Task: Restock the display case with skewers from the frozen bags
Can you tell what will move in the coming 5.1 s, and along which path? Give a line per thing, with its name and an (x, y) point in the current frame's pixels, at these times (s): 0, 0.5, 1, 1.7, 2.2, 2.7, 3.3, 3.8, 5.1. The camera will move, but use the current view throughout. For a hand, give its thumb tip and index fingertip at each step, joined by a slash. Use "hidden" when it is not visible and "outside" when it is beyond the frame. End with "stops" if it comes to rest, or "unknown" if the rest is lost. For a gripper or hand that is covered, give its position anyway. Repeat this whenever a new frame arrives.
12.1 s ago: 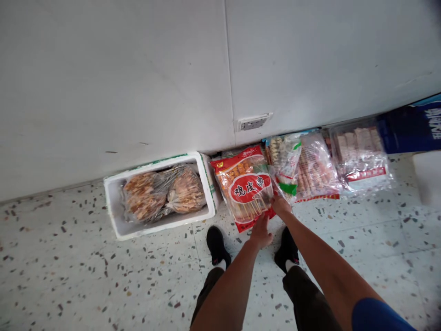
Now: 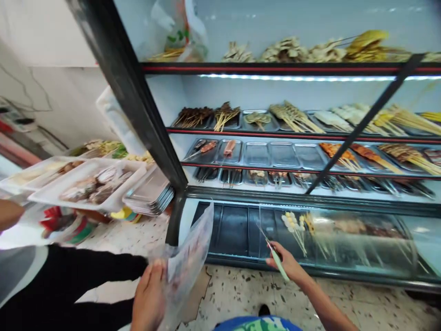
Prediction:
clear bag of pink meat skewers: hidden (277, 227) (302, 222) (346, 211) (345, 223) (340, 225) (300, 254) (297, 251) hidden
scissors with pale green handles: (274, 253) (312, 231) (351, 238) (357, 231) (360, 234) (351, 236) (317, 234) (316, 233) hidden
right hand: (267, 259)/(267, 246) (340, 257)/(321, 221) (399, 273)/(377, 242) (406, 272)/(382, 235) (414, 271)/(405, 254) (396, 273)/(375, 239) (349, 263)/(333, 244) (349, 265)/(328, 245) unknown

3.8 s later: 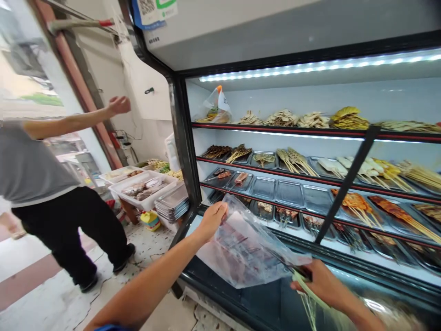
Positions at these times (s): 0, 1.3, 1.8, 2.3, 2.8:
clear bag of pink meat skewers: (243, 246) hidden hidden (205, 227) (243, 222)
scissors with pale green handles: (296, 271) hidden (179, 194) stops

